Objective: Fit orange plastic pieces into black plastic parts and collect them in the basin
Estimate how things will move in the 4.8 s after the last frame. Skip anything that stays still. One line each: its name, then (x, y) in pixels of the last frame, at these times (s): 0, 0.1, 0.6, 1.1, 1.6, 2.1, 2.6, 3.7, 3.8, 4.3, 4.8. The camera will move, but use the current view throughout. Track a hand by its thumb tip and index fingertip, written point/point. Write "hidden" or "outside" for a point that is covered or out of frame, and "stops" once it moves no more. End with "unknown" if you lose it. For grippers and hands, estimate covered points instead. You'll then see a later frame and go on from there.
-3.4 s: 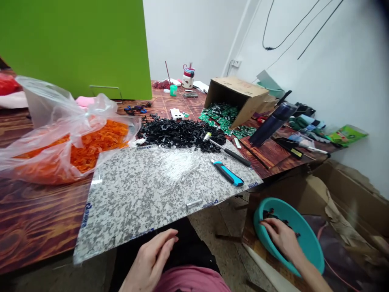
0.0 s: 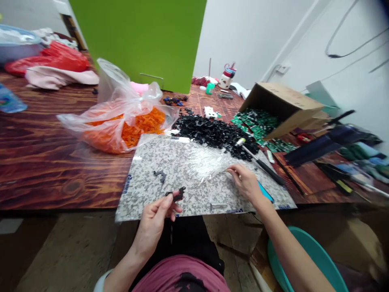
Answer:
black plastic part: (178, 195) (180, 193) (179, 193) (178, 196) (177, 196) (179, 201) (177, 213) (175, 206) (173, 206) (173, 194) (171, 200)
thin white pin: (224, 171) (220, 175) (176, 202) (179, 201) (182, 201) (184, 200) (184, 207) hidden hidden hidden hidden
left hand: (173, 196)/(181, 196) (174, 196)/(183, 194) (175, 198)/(185, 197) (176, 201)/(186, 203) (173, 198)/(181, 198) (176, 204)/(180, 216) (178, 215)/(180, 231) (175, 207)/(178, 219) (175, 206)/(177, 218) (170, 197)/(175, 198) (172, 204)/(178, 207)
right hand: (228, 171)/(226, 173) (221, 178)/(218, 178) (181, 205)/(177, 207) (180, 209)/(177, 212) (179, 211)/(175, 209) (183, 206)/(184, 203) (183, 215)/(184, 208) (180, 207)/(183, 213) (178, 207)/(182, 214) (178, 199)/(179, 202) (175, 197)/(172, 198)

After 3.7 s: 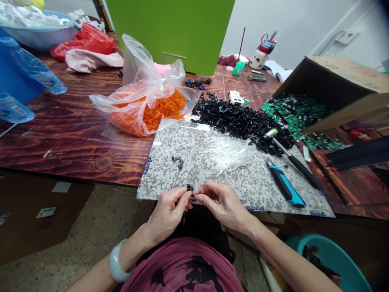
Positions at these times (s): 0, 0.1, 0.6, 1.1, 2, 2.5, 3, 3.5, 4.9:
black plastic part: (191, 193) (189, 192) (190, 181) (187, 187) (164, 168) (163, 169) (169, 171) (167, 171) (170, 178)
orange plastic piece: hidden hidden hidden hidden hidden (165, 115) (188, 149) (185, 147) (172, 179)
left hand: (191, 194)/(193, 206) (191, 193)/(192, 205) (187, 183)/(192, 185) (189, 191)/(194, 195) (159, 171)/(166, 178) (159, 170)/(167, 178) (165, 174)/(169, 182) (161, 173)/(170, 180) (171, 185)/(177, 194)
right hand: (196, 195)/(199, 201) (194, 195)/(198, 201) (196, 187)/(195, 189) (192, 184)/(189, 185) (162, 115)/(167, 121) (165, 114)/(167, 118) (190, 143)/(191, 144) (188, 147)/(190, 149) (180, 180)/(179, 180)

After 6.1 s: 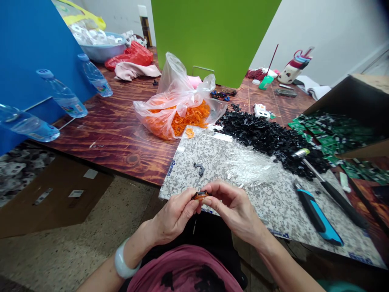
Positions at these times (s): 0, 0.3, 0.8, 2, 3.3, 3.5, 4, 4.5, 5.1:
black plastic part: (200, 194) (200, 194) (200, 199) (202, 206) (205, 214) (205, 214) (207, 208) stops
orange plastic piece: (201, 197) (200, 198) (200, 204) (202, 210) (205, 218) (205, 218) (207, 213) stops
left hand: (196, 202)/(200, 211) (196, 203)/(201, 211) (197, 208)/(200, 218) (202, 215)/(198, 226) (203, 224)/(201, 233) (205, 225)/(201, 235) (205, 222)/(209, 212) (205, 221)/(208, 222) (201, 218)/(204, 219)
right hand: (205, 199)/(201, 196) (205, 200)/(201, 197) (204, 205)/(201, 203) (206, 214)/(207, 211) (208, 221)/(209, 220) (210, 220)/(211, 222) (215, 215)/(215, 214) (213, 214)/(212, 213) (212, 216)/(209, 204)

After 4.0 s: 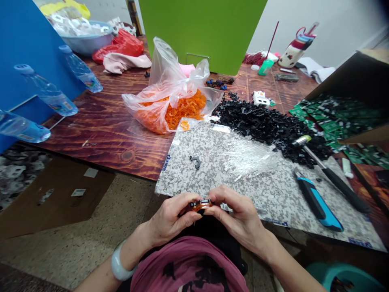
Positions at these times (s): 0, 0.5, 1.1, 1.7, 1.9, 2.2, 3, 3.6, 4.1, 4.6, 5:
small mallet with yellow tip and black handle: (327, 172) (327, 172) (327, 172) (329, 169) (330, 169) (333, 167) (213, 216) (240, 227) (231, 219) (233, 205) (248, 201)
black plastic part: (201, 202) (201, 203) (200, 202) (183, 202) (185, 201) (183, 202) (183, 202) (183, 201) (183, 203) (183, 204) (187, 212)
orange plastic piece: (201, 207) (202, 207) (199, 207) (182, 200) (184, 199) (183, 200) (183, 202) (183, 200) (182, 201) (183, 202) (189, 215)
left hand: (198, 216)/(203, 205) (198, 215)/(202, 216) (195, 212)/(199, 212) (182, 204)/(183, 209) (182, 203)/(184, 210) (181, 202)/(184, 211) (180, 205)/(184, 211) (179, 204)/(182, 212) (179, 204)/(182, 211) (181, 207)/(184, 213) (184, 220)/(192, 218)
right hand: (209, 208)/(209, 207) (207, 208)/(207, 207) (207, 210)/(203, 198) (315, 164)/(320, 162) (312, 164)/(315, 165) (318, 163)/(319, 163) (213, 218)/(208, 212) (225, 224)/(216, 216) (231, 222)/(223, 212) (226, 206)/(221, 200) (241, 202)/(239, 196)

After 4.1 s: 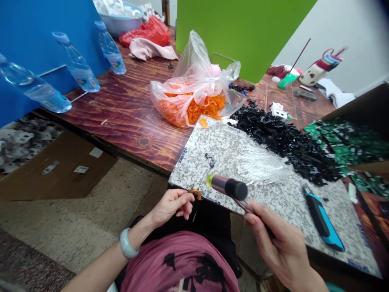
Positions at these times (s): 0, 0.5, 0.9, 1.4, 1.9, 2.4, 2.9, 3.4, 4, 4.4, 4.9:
small mallet with yellow tip and black handle: (257, 216) (252, 204) (262, 204) (268, 208) (279, 216) (266, 214) (273, 200) stops
black plastic part: (196, 195) (196, 196) (201, 204) (205, 205) (207, 199) (207, 199) (223, 209) (249, 228) hidden hidden hidden
orange plastic piece: (196, 193) (196, 194) (203, 207) (206, 208) (207, 198) (208, 197) (224, 211) (251, 231) hidden hidden hidden
left hand: (194, 195)/(193, 202) (195, 198)/(195, 204) (199, 211)/(204, 210) (202, 214)/(208, 210) (207, 201)/(206, 207) (207, 201)/(206, 208) (225, 221)/(224, 221) (240, 238)/(243, 227) (231, 228)/(232, 228) (230, 228)/(232, 227) (225, 217)/(227, 218)
right hand: (253, 219)/(246, 208) (244, 204)/(238, 198) (254, 204)/(252, 198) (257, 204)/(255, 199) (275, 218)/(270, 208) (257, 211)/(252, 203) (258, 211)/(254, 199) (262, 238)/(256, 233) outside (310, 170)/(309, 167) (299, 163)/(299, 163)

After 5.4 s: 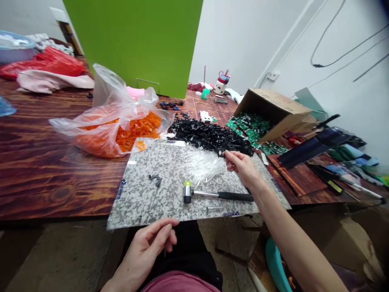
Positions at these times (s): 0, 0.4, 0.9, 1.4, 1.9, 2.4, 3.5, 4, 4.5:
small mallet with yellow tip and black handle: (219, 195) (219, 195) (218, 195) (248, 162) (257, 172) stops
black plastic part: (222, 153) (161, 213) (149, 210) (154, 215) (162, 210) (173, 210) (174, 216) (172, 216) (174, 222)
thin white pin: hidden hidden hidden hidden hidden hidden (172, 229) (172, 225) (178, 221)
left hand: (172, 225)/(179, 223) (155, 212)/(163, 214) (147, 211)/(147, 214) (150, 222)/(149, 218) (157, 215)/(159, 212) (172, 218)/(175, 212) (172, 224)/(177, 218) (171, 222)/(174, 218) (169, 228)/(176, 227)
right hand: (225, 152)/(222, 160) (164, 204)/(172, 212) (208, 194)/(210, 192) (240, 160)/(241, 161) (233, 168)/(233, 169) (198, 208)/(197, 211) (177, 228)/(178, 236) (177, 229)/(176, 231) (180, 225)/(179, 225)

